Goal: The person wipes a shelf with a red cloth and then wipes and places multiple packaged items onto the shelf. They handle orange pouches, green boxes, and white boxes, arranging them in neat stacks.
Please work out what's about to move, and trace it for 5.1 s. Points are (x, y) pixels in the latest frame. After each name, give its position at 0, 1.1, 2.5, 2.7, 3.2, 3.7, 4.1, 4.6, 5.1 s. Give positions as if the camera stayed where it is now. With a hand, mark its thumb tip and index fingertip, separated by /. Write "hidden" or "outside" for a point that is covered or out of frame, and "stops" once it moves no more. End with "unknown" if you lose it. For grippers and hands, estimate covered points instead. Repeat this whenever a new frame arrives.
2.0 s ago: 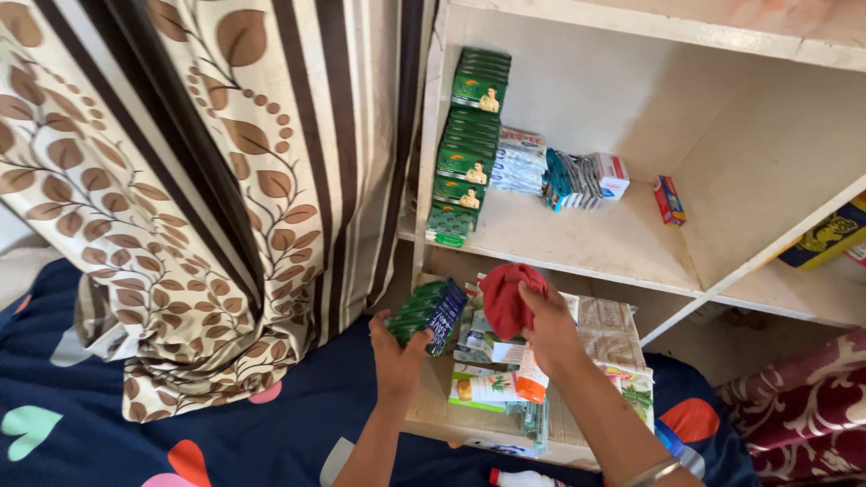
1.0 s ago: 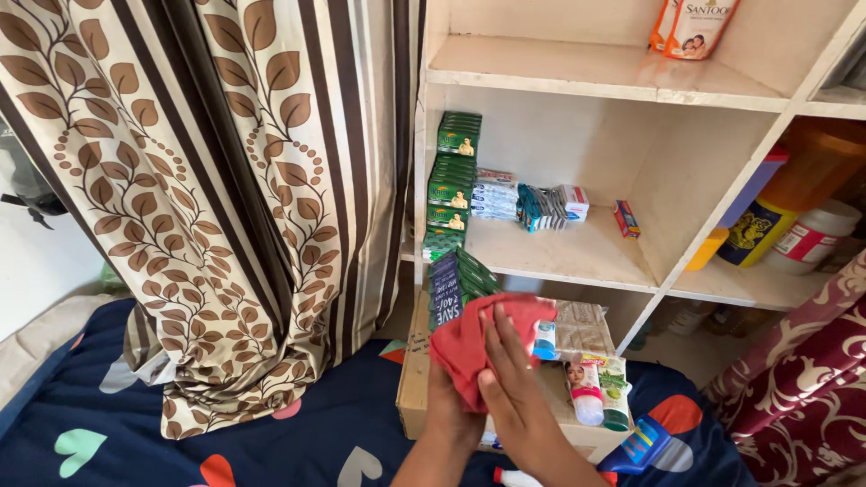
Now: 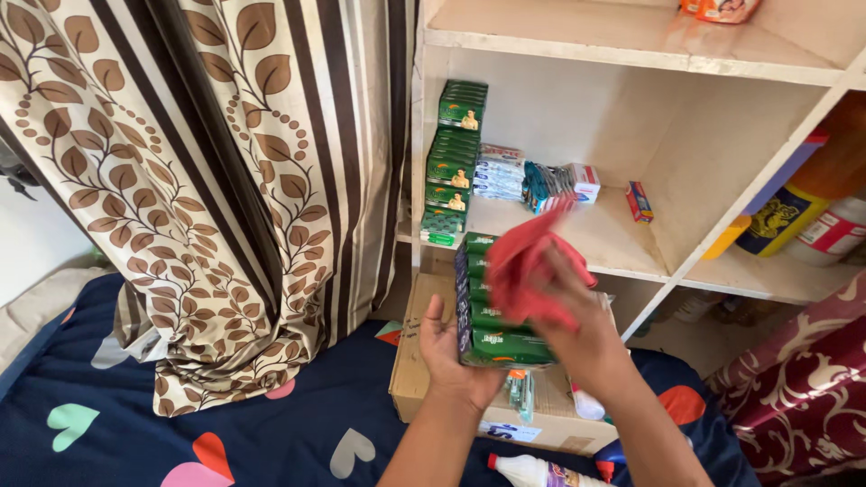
red cloth: (530, 271) (469, 263) (510, 282) (511, 268) (574, 283) (587, 234) (548, 270) (576, 262) (559, 350)
green soap multipack: (498, 304) (467, 297) (457, 266) (449, 271) (524, 286) (531, 290) (494, 271) (514, 285) (490, 293)
left hand: (435, 293)/(490, 271) (460, 294)/(458, 289) (430, 273)/(494, 254) (442, 279)/(489, 260) (492, 290)/(506, 277) (499, 302)/(512, 274) (481, 290)/(485, 263) (472, 299)/(501, 280) (460, 282)/(480, 274)
right hand: (525, 317)/(522, 274) (489, 306)/(492, 243) (513, 332)/(526, 270) (497, 328)/(509, 277) (594, 283)/(558, 269) (593, 268)/(547, 266) (556, 292)/(532, 270) (582, 268)/(563, 245) (542, 326)/(562, 277)

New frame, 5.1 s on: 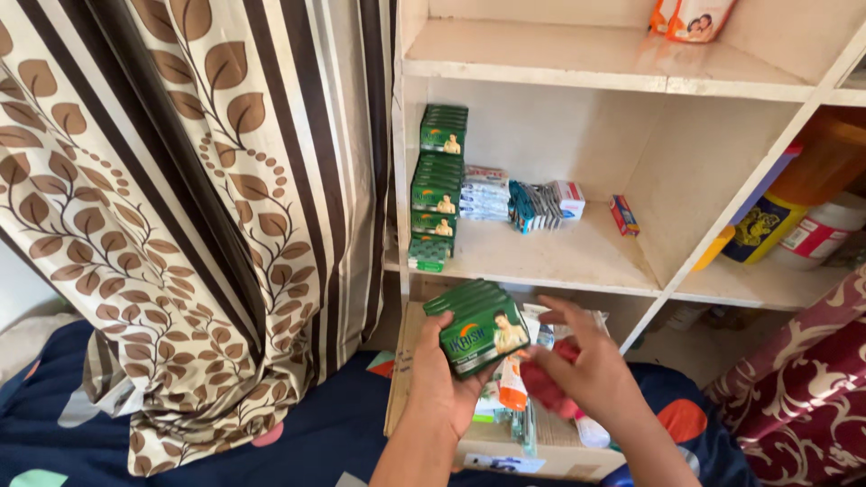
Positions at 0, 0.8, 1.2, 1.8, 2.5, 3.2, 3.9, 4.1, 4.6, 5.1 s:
red cloth: (551, 379) (464, 231) (461, 232) (496, 257) (556, 337) (542, 346) (552, 338) (547, 332) (552, 348) (493, 292)
green soap multipack: (476, 325) (439, 155) (423, 151) (431, 154) stops
green and white soap box: hidden hidden hidden hidden hidden hidden (467, 346) (466, 345) (475, 346) (483, 355)
white and orange papaya tube: (514, 379) (514, 379) (514, 379) (514, 379) (514, 379) (535, 314) (557, 385) stops
left hand: (445, 313)/(465, 302) (414, 162)/(418, 162) (431, 211)/(413, 175) (455, 276)/(446, 250) (483, 377)/(477, 315) (494, 368)/(500, 298) (469, 366)/(441, 316) (470, 381)/(462, 331) (472, 369)/(455, 347) (475, 340)/(468, 333)
right hand: (532, 354)/(549, 301) (451, 192)/(462, 145) (434, 180)/(452, 142) (512, 212)/(520, 213) (519, 352)/(507, 319) (539, 370)/(541, 336) (561, 367)/(566, 337) (556, 361)/(559, 329) (575, 341)/(562, 332) (503, 334)/(500, 300)

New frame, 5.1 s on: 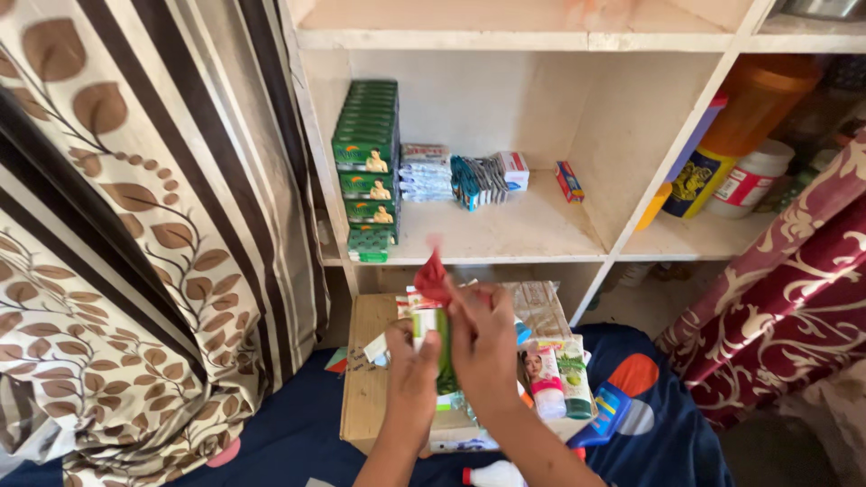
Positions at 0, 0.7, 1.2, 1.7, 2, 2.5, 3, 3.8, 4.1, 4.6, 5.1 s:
red cloth: (433, 280) (422, 372) (440, 367) (432, 412) (471, 351) (511, 398) (512, 373) (452, 367) (499, 375) (493, 361) (473, 401)
green and white soap box: (433, 345) (389, 343) (413, 337) (389, 335) (440, 346) (418, 322) (454, 312) stops
green and white soap box: hidden hidden hidden hidden hidden (430, 351) (432, 343) (449, 330) (464, 354) (453, 358) (415, 337)
left hand: (423, 331)/(419, 323) (382, 338)/(390, 312) (400, 331)/(421, 312) (388, 333)/(391, 306) (435, 345)/(436, 320) (423, 325)/(389, 301) (433, 315)/(422, 299) (415, 333)/(430, 322) (502, 380)/(470, 325) (478, 374)/(459, 326) (380, 325)/(403, 301)
right hand: (449, 322)/(441, 288) (430, 356)/(422, 327) (443, 363)/(440, 337) (445, 375)/(433, 367) (473, 352)/(466, 362) (499, 392)/(505, 365) (504, 365)/(515, 353) (450, 389)/(447, 372) (499, 325)/(489, 308) (499, 334)/(487, 318) (459, 362)/(464, 364)

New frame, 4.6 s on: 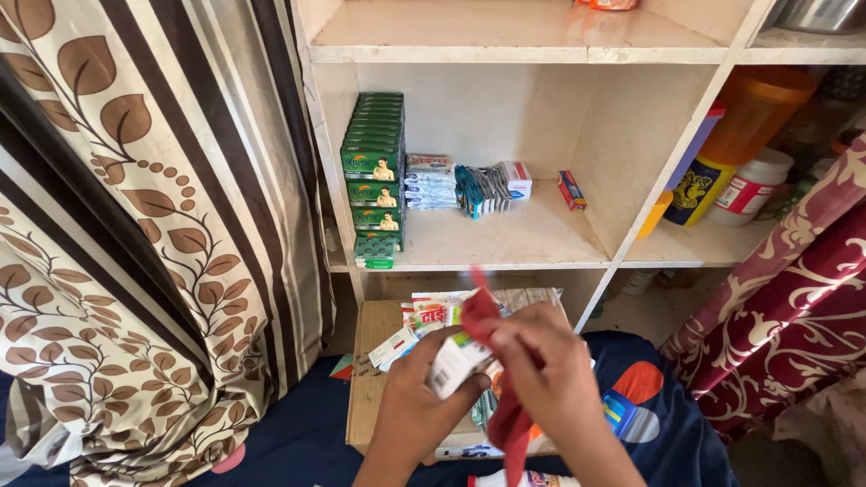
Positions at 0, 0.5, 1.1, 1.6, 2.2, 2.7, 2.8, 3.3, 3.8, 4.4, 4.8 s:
red cloth: (498, 365) (478, 406) (438, 414) (490, 353) (502, 370) (471, 375) (473, 365) (438, 365) (440, 377) (435, 418) (415, 366)
green and white soap box: (459, 320) (459, 320) (459, 320) (459, 320) (459, 320) (459, 320) (459, 320) (459, 320) (464, 325) (454, 312) (464, 359)
green and white soap box: (459, 363) (421, 342) (419, 354) (458, 371) (472, 350) (392, 355) (393, 359) (418, 376) (417, 370) (448, 366) (470, 402)
left hand: (483, 378)/(464, 332) (388, 329)/(410, 308) (382, 359)/(421, 333) (464, 364)/(457, 336) (490, 355)/(471, 325) (365, 350)/(393, 325) (368, 354)/(392, 331) (407, 372)/(407, 360) (418, 364)/(398, 353) (405, 336)/(442, 327) (444, 350)/(450, 338)
right hand: (503, 338)/(493, 324) (465, 367)/(470, 369) (440, 420)/(447, 412) (485, 324)/(481, 313) (510, 323)/(511, 313) (467, 365)/(468, 354) (468, 352)/(473, 336) (466, 367)/(465, 323) (469, 358)/(471, 292) (471, 368)/(498, 260) (481, 422)/(495, 299)

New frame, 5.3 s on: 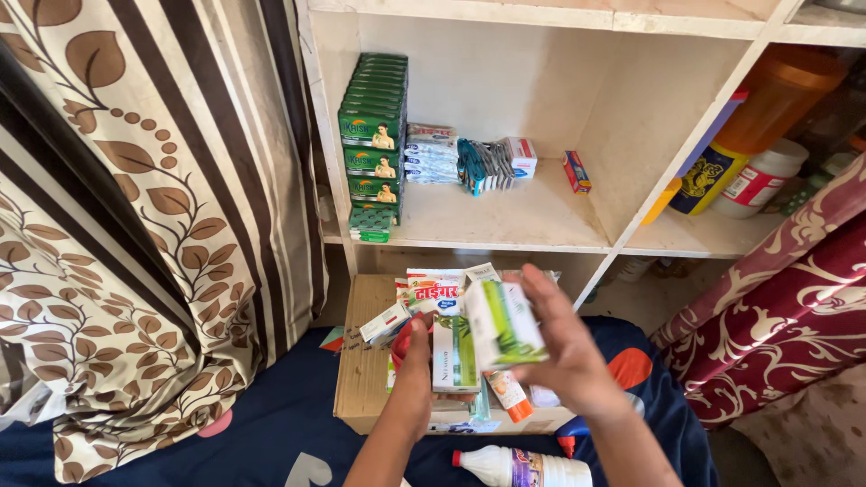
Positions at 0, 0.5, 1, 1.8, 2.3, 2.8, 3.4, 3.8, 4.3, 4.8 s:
green and white soap box: (505, 323) (499, 319) (483, 357) (468, 347) (509, 275) (566, 173) (545, 148) stops
green and white soap box: (455, 354) (452, 359) (471, 397) (462, 372) (496, 303) (560, 204) (549, 181) (543, 169) stops
left hand: (416, 323)/(458, 324) (416, 316)/(451, 311) (456, 335)/(476, 335) (467, 351)/(421, 311) (489, 296)/(474, 281) (553, 235)/(540, 209) (536, 210)/(528, 180) (539, 208)/(527, 182) (540, 210)/(526, 185) (513, 247)/(500, 226)
right hand: (508, 380)/(516, 276) (549, 323)/(521, 287) (486, 307)/(467, 307) (500, 341)/(473, 326) (512, 308)/(516, 277) (565, 193)/(571, 185) (546, 156)/(546, 159) (547, 171)/(558, 163) (550, 182)/(564, 172) (539, 229)/(551, 215)

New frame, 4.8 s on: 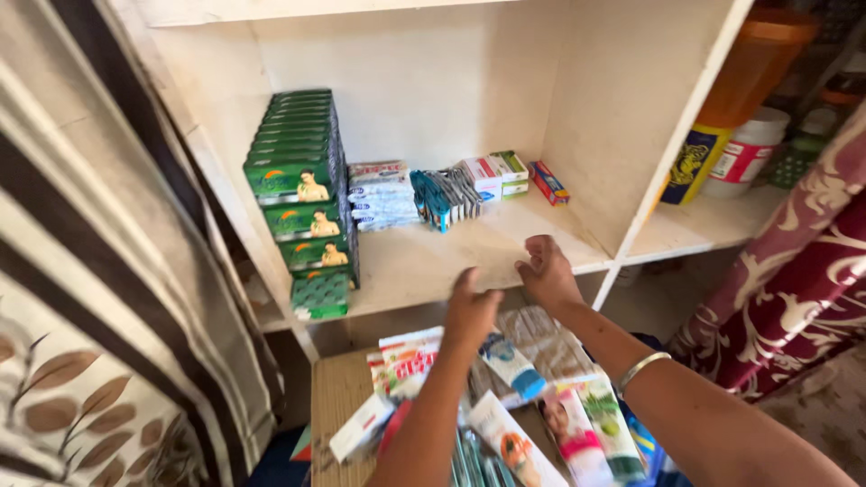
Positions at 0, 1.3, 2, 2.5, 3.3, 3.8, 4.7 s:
red cloth: (396, 426) (432, 459) outside outside outside outside outside
white and blue soap box: (361, 426) (396, 484) outside outside outside outside outside
left hand: (497, 290)/(477, 268) outside/(380, 465) outside outside outside outside outside
right hand: (521, 263)/(531, 244) outside/(428, 464) outside outside outside outside outside

